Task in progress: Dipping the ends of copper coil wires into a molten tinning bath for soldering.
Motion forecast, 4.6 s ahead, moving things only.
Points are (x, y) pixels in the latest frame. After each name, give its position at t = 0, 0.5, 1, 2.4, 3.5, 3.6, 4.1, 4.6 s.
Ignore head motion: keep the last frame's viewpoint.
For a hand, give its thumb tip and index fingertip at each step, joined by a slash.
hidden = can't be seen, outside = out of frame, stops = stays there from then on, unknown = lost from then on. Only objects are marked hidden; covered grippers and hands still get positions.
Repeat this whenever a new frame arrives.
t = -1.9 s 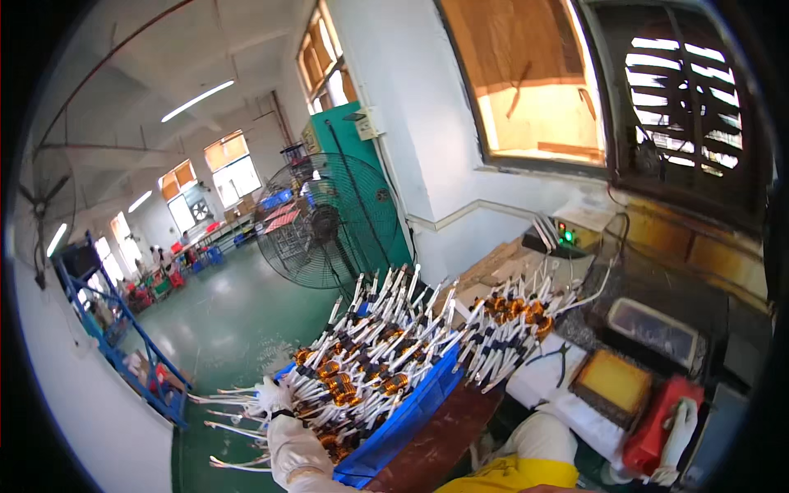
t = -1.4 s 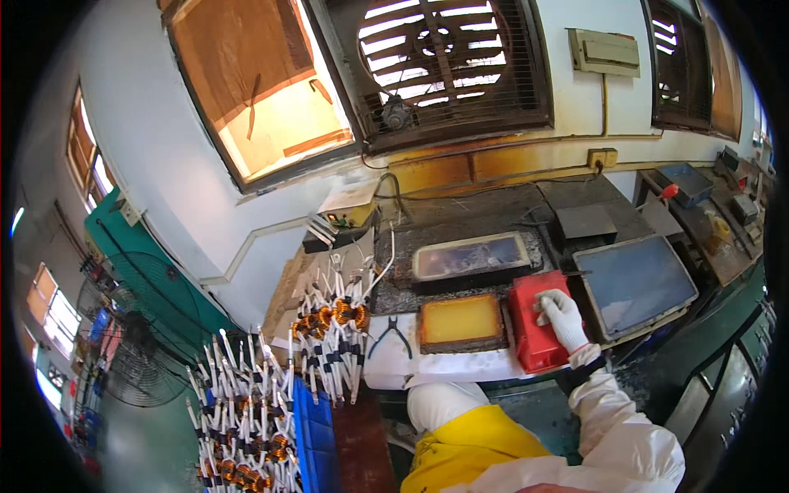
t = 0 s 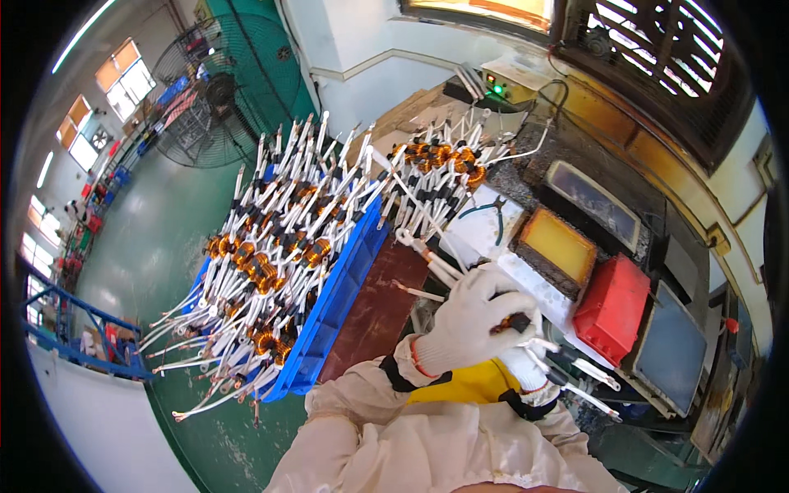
copper coil with white leads: (513, 323) (558, 301) (549, 310) (612, 327) (617, 283) (620, 283) stops
left hand: (523, 326)/(531, 305) (462, 287)/(465, 271) (496, 303)/(501, 285) (486, 258)/(499, 264) (518, 255)/(524, 255) (517, 257)/(523, 254) (522, 280)/(525, 273) (551, 311)/(552, 314)
right hand: (497, 329)/(512, 305) (542, 322)/(546, 307) (531, 331)/(532, 314) (615, 346)/(609, 326) (622, 290)/(622, 292) (623, 291)/(622, 294) (621, 286)/(620, 285) (620, 273)/(612, 268)

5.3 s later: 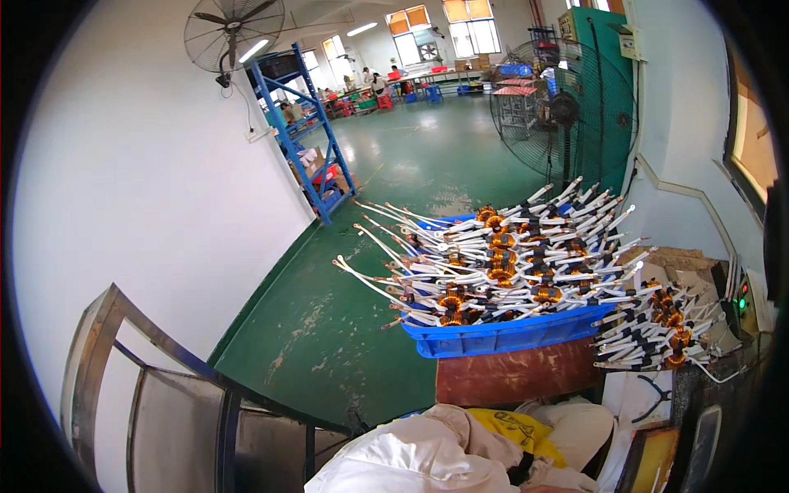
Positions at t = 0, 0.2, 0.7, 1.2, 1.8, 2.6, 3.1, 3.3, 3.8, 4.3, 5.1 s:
left hand: (579, 487)/outside (550, 480)/(545, 484) outside (614, 487)/outside (617, 488)/outside outside (615, 487)/outside (615, 479)/(609, 489) (607, 471)/(602, 482) (603, 476)/(597, 489) (603, 470)/(597, 482)
right hand: (677, 447)/(679, 438) (679, 448)/(681, 439) (675, 468)/(680, 458) outside outside outside unknown

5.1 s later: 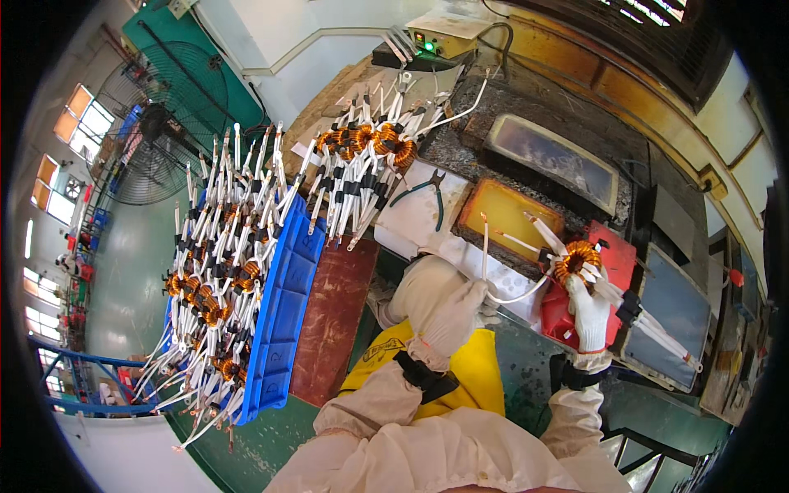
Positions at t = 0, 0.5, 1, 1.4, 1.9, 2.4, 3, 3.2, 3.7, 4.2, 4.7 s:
copper coil with white leads: (577, 263) (570, 255) (573, 255) (582, 255) (590, 254) (601, 252) (610, 229) (612, 228) (614, 230) (631, 227) hidden
left hand: (479, 285)/(491, 293) (477, 283)/(486, 290) (489, 276)/(500, 288) (494, 271)/(504, 282) (503, 287)/(505, 286) (498, 266)/(511, 275) (527, 207)/(539, 213) (532, 206)/(544, 212) (500, 225)/(513, 225) (370, 290)/(364, 285) (359, 323)/(346, 305)
right hand: (571, 277)/(585, 261) (567, 272)/(575, 259) (570, 266)/(579, 250) (581, 266)/(586, 252) (592, 264)/(596, 252) (602, 261)/(602, 259) (616, 230)/(611, 230) (619, 227)/(611, 227) (634, 228)/(625, 224) (635, 235)/(637, 219) (388, 323)/(389, 320)

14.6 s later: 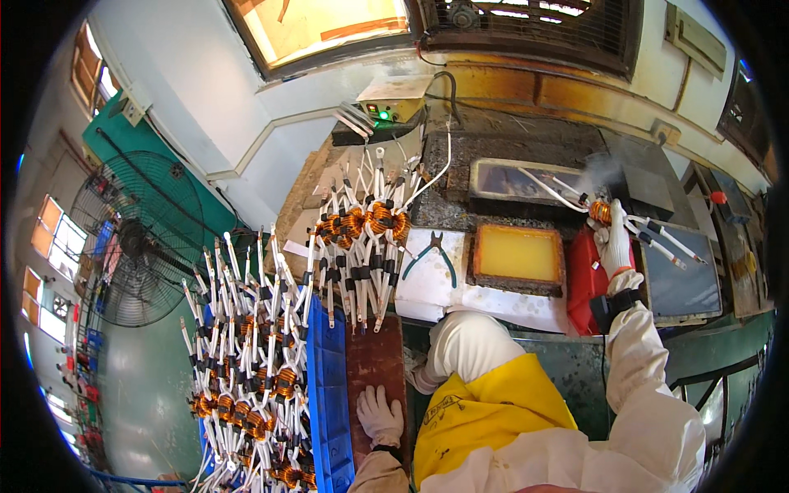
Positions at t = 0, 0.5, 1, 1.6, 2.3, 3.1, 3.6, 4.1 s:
right hand: (617, 202)/(603, 207) (614, 202)/(603, 208) (609, 203)/(601, 211) (603, 205)/(603, 207) (594, 208)/(595, 206) stops

